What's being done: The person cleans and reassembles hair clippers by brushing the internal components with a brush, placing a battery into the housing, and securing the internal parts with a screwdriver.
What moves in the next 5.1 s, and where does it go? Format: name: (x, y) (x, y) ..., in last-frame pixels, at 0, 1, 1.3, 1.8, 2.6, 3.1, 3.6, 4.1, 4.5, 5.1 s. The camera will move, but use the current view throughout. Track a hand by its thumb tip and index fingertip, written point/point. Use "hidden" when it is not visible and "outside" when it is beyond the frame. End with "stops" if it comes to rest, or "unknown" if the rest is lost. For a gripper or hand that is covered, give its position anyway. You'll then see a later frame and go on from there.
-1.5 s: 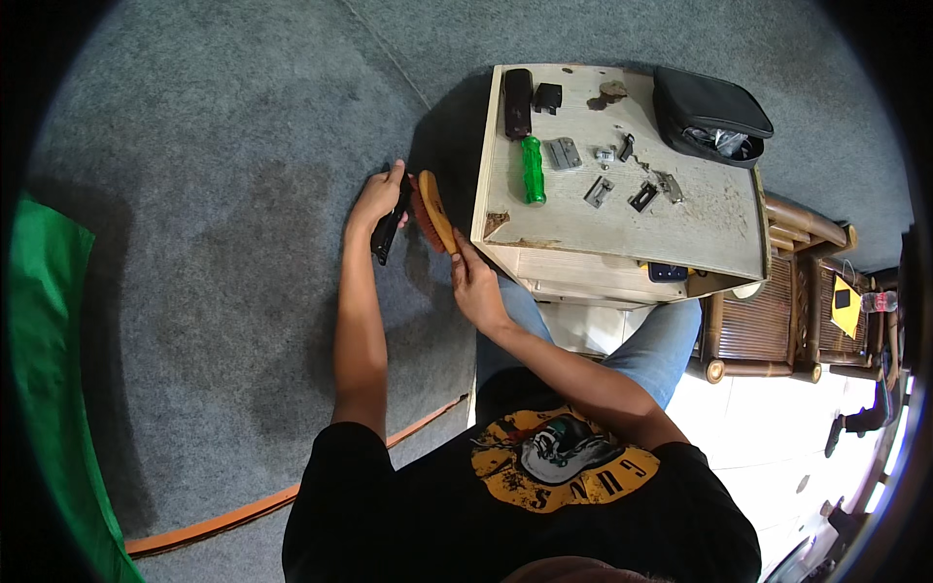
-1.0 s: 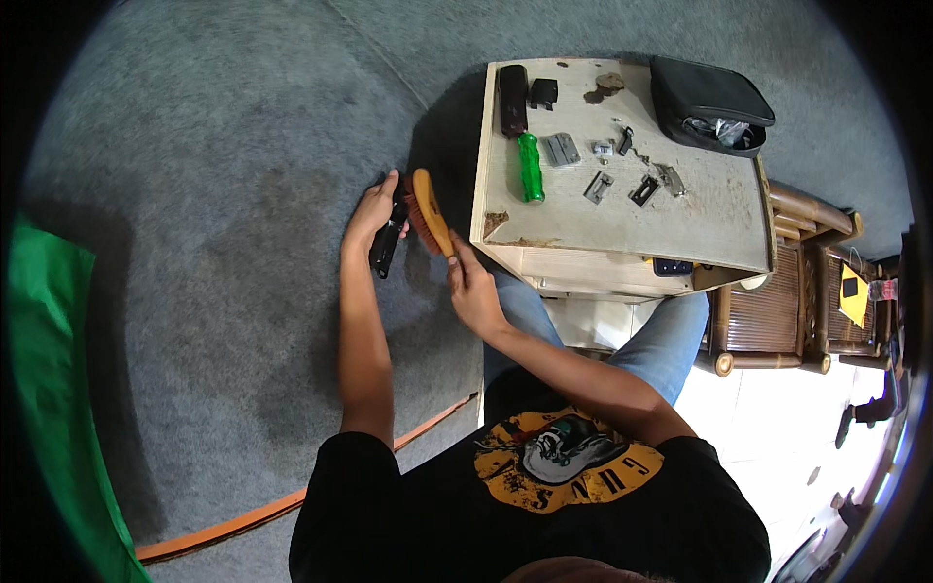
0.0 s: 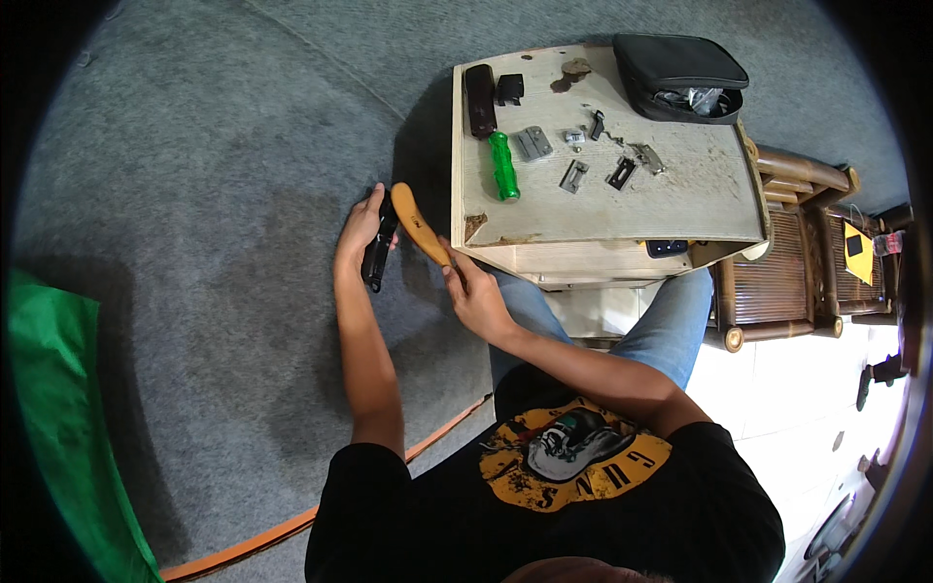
black hair clipper body: (380, 242) (384, 240) (381, 242) (361, 242) (491, 230) (510, 246) (498, 251) (502, 250) (541, 221) (533, 214)
wooden brush with reddish bristles: (418, 227) (435, 226) (433, 225) (439, 275) (657, 118) (612, 95) (605, 94) (603, 93) (613, 100) (613, 100)
left hand: (380, 184)/(396, 209) (381, 183)/(405, 198) (375, 186)/(401, 200) (345, 178)/(379, 177) (465, 134)/(536, 148) (500, 151)/(559, 171) (490, 163)/(549, 183) (492, 167)/(552, 192) (528, 140)/(584, 168) (516, 139)/(571, 159)
right hand: (451, 268)/(448, 258) (454, 255)/(453, 248) (450, 260)/(450, 245) (467, 317)/(468, 282) (714, 205)/(697, 164) (654, 160)/(640, 133) (652, 156)/(634, 117) (675, 156)/(658, 114) (701, 148)/(687, 105) unknown

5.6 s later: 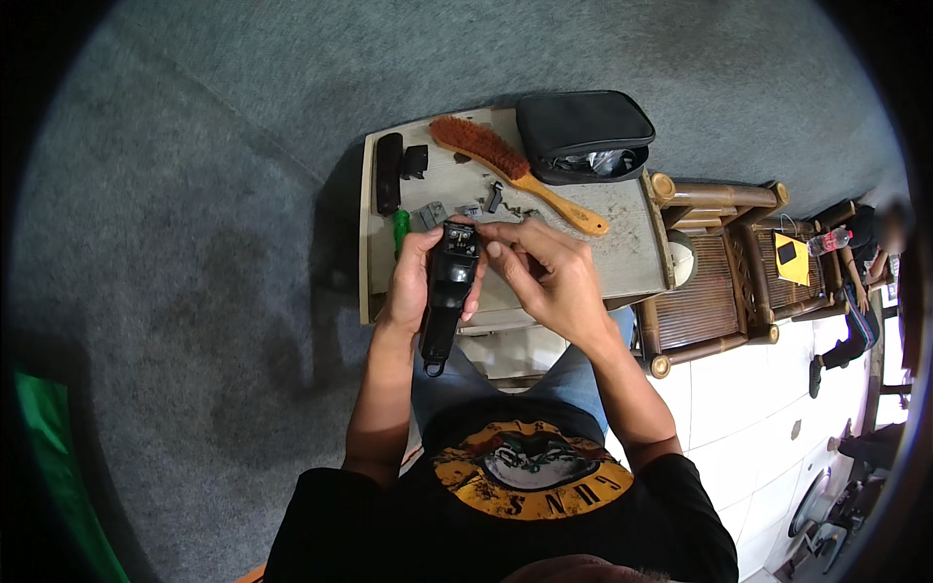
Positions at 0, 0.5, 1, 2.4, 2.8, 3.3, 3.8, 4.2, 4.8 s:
black hair clipper body: (449, 291) (452, 296) (365, 294) (516, 203) (518, 200) (544, 191) (553, 188) (571, 189) (600, 197)
left hand: (429, 224)/(477, 229) (435, 228)/(489, 243) (330, 231)/(380, 224) (480, 180)/(522, 168) (460, 175)/(525, 170) (496, 199)/(523, 167) (512, 213)/(518, 168) (516, 216)/(521, 169) (532, 223)/(528, 197)
right hand: (500, 253)/(488, 230) (522, 233)/(513, 216) (542, 224)/(536, 212) (539, 244)/(527, 192) (539, 231)/(526, 190) (567, 211)/(535, 179) (577, 218)/(544, 175) (575, 224)/(557, 173) (603, 224)/(579, 198)

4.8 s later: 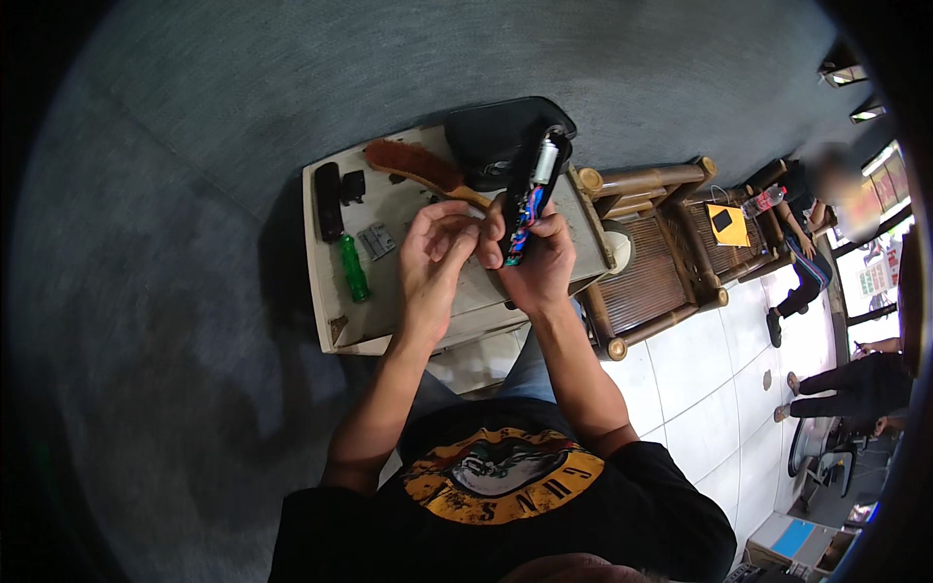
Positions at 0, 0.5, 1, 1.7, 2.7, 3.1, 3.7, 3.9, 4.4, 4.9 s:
black hair clipper body: (532, 194) (526, 197) (523, 198) (515, 200) (496, 221) (494, 225) (425, 222) (419, 222) (426, 234) (428, 239)
left hand: (471, 229)/(463, 206) (474, 232)/(455, 204) (457, 226)/(445, 197) (346, 205)/(326, 175) (390, 195)/(390, 171) (460, 219)/(440, 180) (387, 196)/(430, 192) (376, 196)/(422, 188) (388, 211)/(433, 203) (397, 207)/(442, 221)
right hand: (538, 218)/(512, 198) (531, 223)/(511, 181) (530, 223)/(508, 191) (523, 226)/(498, 193) (514, 207)/(467, 205) (522, 204)/(477, 202) (470, 230)/(461, 213) (460, 237)/(459, 223) (456, 226)/(451, 187) (461, 235)/(459, 184)

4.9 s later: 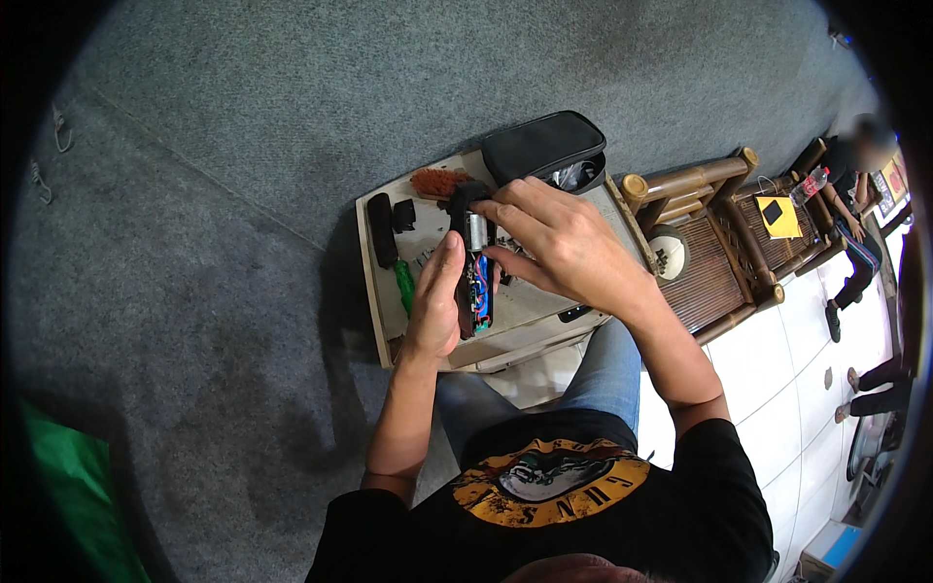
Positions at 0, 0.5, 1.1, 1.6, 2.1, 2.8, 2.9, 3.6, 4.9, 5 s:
black hair clipper body: (474, 259) (471, 263) (475, 263) (472, 268) (476, 269) (477, 273) (477, 273) (411, 283) (479, 240) (477, 238)
left hand: (441, 232)/(486, 242) (439, 226)/(485, 240) (449, 229)/(488, 250) (450, 229)/(487, 255) (459, 228)/(493, 256) (461, 229)/(494, 257) (462, 230)/(495, 257) (372, 251)/(423, 243) (487, 241)/(469, 224) (499, 247)/(469, 219)
right hand: (501, 254)/(494, 207) (492, 259)/(491, 206) (495, 257)/(500, 213) (492, 251)/(496, 213) (492, 258)/(507, 215) (497, 254)/(507, 215) (498, 254)/(507, 216) (571, 227)/(569, 217) (515, 228)/(493, 226) (518, 225)/(492, 225)

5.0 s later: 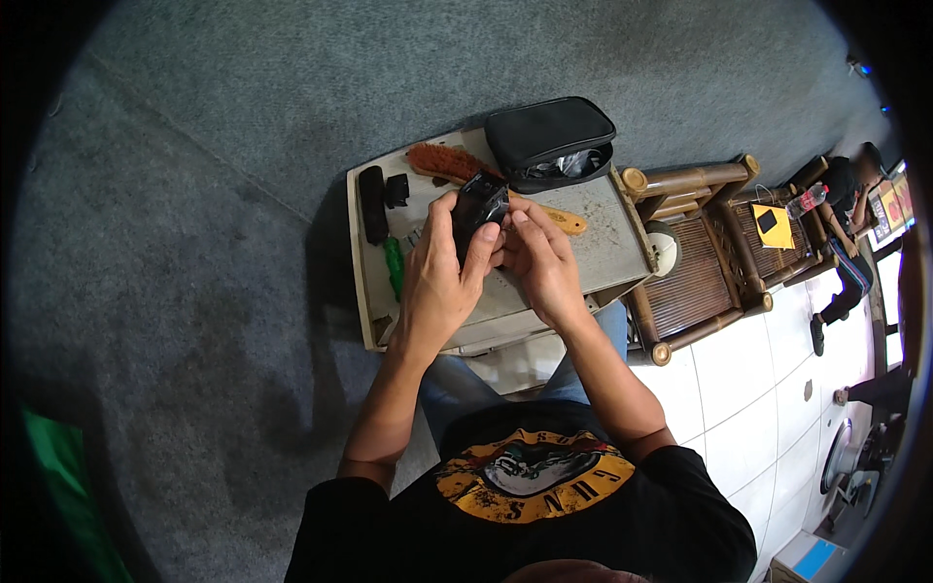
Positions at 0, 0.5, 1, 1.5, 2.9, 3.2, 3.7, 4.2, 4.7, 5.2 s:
black hair clipper body: (477, 219) (496, 236) (432, 248) (402, 245) (433, 264) (434, 265) (388, 259) (406, 263) (440, 265) (395, 262)
wooden brush with reddish bristles: (478, 172) (478, 172) (478, 172) (478, 172) (478, 172) (478, 172) (478, 172) (490, 188) (489, 185) (508, 166)
left hand: (499, 229)/(469, 198) (526, 262)/(487, 196) (390, 198)/(465, 198) (358, 202)/(429, 192) (408, 210)/(456, 271) (408, 208)/(460, 260) (349, 225)/(415, 217) (375, 233)/(429, 233) (459, 244)/(447, 234) (418, 255)/(393, 249)
right hand: (520, 209)/(492, 206) (526, 214)/(491, 212) (505, 224)/(479, 235) (498, 227)/(476, 240) (461, 250)/(452, 217) (459, 250)/(451, 213) (523, 215)/(519, 191) (552, 220)/(549, 199) (560, 216)/(558, 200) (566, 247)/(556, 231)

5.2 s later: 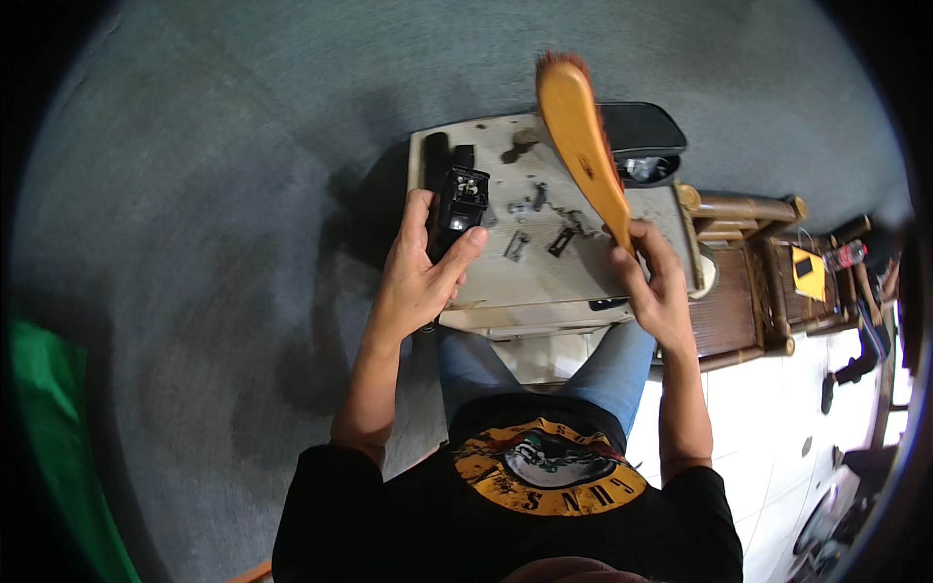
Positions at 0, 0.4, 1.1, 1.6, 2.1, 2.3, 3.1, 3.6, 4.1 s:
black hair clipper body: (453, 230) (336, 288) (319, 267) (321, 265) (330, 264) (330, 260) (334, 252) (343, 249) (342, 248)
wooden brush with reddish bristles: (588, 157) (370, 283) (323, 244) (338, 238) (340, 234) (337, 237) (364, 224) (358, 223) (370, 204)
left hand: (479, 227)/(453, 217) (354, 273)/(335, 276) (332, 248)/(318, 255) (333, 240)/(321, 251) (341, 240)/(330, 247) (343, 238)/(331, 247) (353, 230)/(336, 240) (358, 227)/(344, 235) (359, 228)/(346, 236)
right hand: (623, 249)/(615, 231) (473, 325)/(451, 275) (395, 272)/(368, 230) (408, 260)/(383, 225) (408, 259)/(387, 226) (409, 258)/(388, 222) (445, 265)/(416, 219) (442, 258)/(416, 215) (453, 253)/(426, 207)

